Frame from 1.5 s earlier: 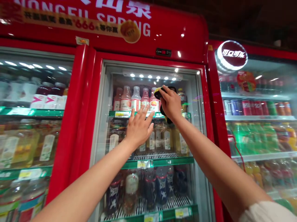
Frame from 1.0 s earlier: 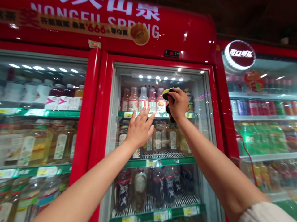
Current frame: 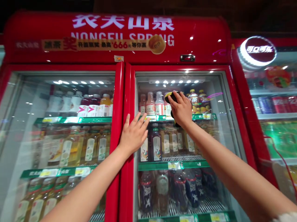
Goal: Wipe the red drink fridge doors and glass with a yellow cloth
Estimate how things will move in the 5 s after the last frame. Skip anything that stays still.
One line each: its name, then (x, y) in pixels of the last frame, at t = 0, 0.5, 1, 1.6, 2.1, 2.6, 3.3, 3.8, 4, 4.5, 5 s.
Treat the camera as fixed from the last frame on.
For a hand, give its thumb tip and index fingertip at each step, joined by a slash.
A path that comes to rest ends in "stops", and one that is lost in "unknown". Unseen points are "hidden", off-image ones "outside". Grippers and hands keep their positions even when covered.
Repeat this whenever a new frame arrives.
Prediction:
yellow and black cloth: (172, 101) (165, 102) (151, 106) (141, 105) (142, 111) (143, 127) (162, 127) (175, 122) (170, 130) (188, 125) (205, 119)
left hand: (147, 130)/(152, 118) (145, 131)/(148, 120) (140, 132)/(136, 116) (138, 136)/(132, 120) (134, 149)/(135, 132) (137, 157)/(136, 142) (142, 153)/(139, 137) (156, 150)/(156, 133) (154, 151)/(154, 134) (169, 148)/(171, 132) (182, 145)/(185, 129)
right hand: (171, 106)/(166, 98) (165, 107)/(158, 101) (151, 112)/(144, 108) (140, 111)/(134, 106) (142, 119)/(135, 114) (145, 135)/(138, 128) (160, 134)/(154, 125) (175, 129)/(170, 118) (172, 137)/(166, 127) (188, 132)/(184, 120) (203, 126)/(200, 115)

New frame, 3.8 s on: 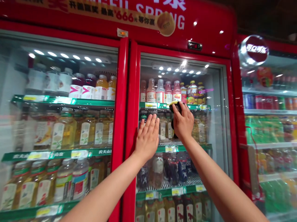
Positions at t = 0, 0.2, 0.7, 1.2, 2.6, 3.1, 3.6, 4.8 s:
yellow and black cloth: (176, 109) (170, 117) (187, 113) (202, 109) (210, 102) (221, 117) (221, 125) (212, 122)
left hand: (157, 134)/(160, 118) (156, 134)/(158, 118) (169, 133)/(173, 117) (180, 131)/(186, 116) (204, 132)/(207, 119) (210, 140)/(213, 127) (212, 144)/(212, 132) (194, 148)/(194, 135)
right hand: (175, 116)/(172, 106) (172, 123)/(167, 113) (186, 119)/(184, 108) (200, 115)/(198, 105) (211, 109)/(206, 100) (222, 122)/(217, 113) (224, 131)/(217, 122) (211, 130)/(207, 120)

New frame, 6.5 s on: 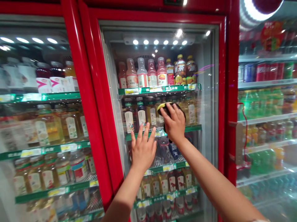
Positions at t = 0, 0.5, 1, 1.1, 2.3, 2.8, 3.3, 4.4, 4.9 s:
yellow and black cloth: (166, 110) (172, 105) (163, 112) (154, 110) (126, 126) (124, 114) (124, 115) (106, 94) (106, 96)
left hand: (155, 141)/(156, 128) (143, 142)/(145, 130) (134, 146)/(136, 133) (134, 146)/(136, 133) (122, 159)/(120, 142) (120, 160)/(114, 143) (120, 161)/(115, 144) (117, 153)/(110, 138) (119, 147)/(109, 134)
right hand: (167, 119)/(161, 110) (171, 115)/(167, 103) (163, 120)/(158, 111) (155, 118)/(150, 108) (126, 134)/(116, 128) (124, 127)/(111, 121) (124, 126)/(112, 120) (110, 102)/(98, 95) (108, 103)/(98, 99)

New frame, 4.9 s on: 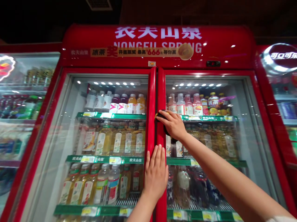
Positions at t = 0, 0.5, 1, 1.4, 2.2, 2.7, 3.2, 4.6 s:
yellow and black cloth: (162, 117) (164, 118) (162, 106) (163, 94) (168, 141) (166, 150) (170, 178) (177, 174)
left hand: (167, 164)/(164, 148) (167, 146)/(165, 131) (165, 135)/(162, 121) (165, 139)/(163, 124) (166, 162)/(159, 144) (164, 184)/(159, 165) (164, 212)/(158, 190) (171, 220)/(166, 194)
right hand: (163, 122)/(156, 118) (164, 121)/(157, 117) (163, 108)/(156, 104) (162, 96)/(156, 92) (167, 153)/(158, 146) (168, 159)/(159, 154) (170, 187)/(160, 183) (171, 185)/(164, 178)

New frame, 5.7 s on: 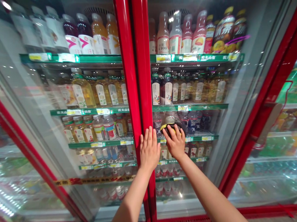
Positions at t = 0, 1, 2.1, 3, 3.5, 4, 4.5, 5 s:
yellow and black cloth: (170, 128) (190, 123) (224, 111) (218, 103) (223, 117) (231, 122) (228, 137) (227, 135)
left hand: (158, 143)/(155, 130) (178, 137)/(179, 124) unknown
right hand: (168, 135)/(163, 128) (189, 132)/(184, 123) (221, 121)/(218, 111) (217, 113)/(212, 104) (223, 126)/(217, 118) (230, 131)/(226, 121) (226, 144)/(223, 134) (223, 142)/(218, 132)

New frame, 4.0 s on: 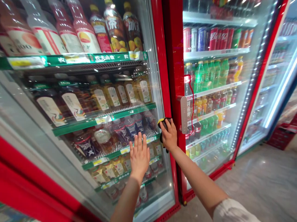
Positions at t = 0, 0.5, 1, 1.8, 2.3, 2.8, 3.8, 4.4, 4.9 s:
yellow and black cloth: (164, 125) (167, 138) (163, 138) (146, 147) (140, 150) (133, 153) (114, 161) (112, 169) (105, 176)
left hand: (147, 147)/(145, 135) (147, 157)/(147, 145) (137, 165)/(139, 151) (135, 164)/(131, 153) (123, 170)/(121, 159) (112, 178)/(112, 163) (87, 196)/(88, 177) (76, 207)/(76, 186) (67, 216)/(67, 194)
right hand: (165, 133)/(159, 125) (166, 146)/(161, 137) (162, 146)/(155, 138) (144, 155)/(136, 148) (135, 160)/(128, 153) (132, 162)/(123, 155) (114, 174)/(102, 166) (111, 181)/(98, 175) (105, 188)/(92, 181)

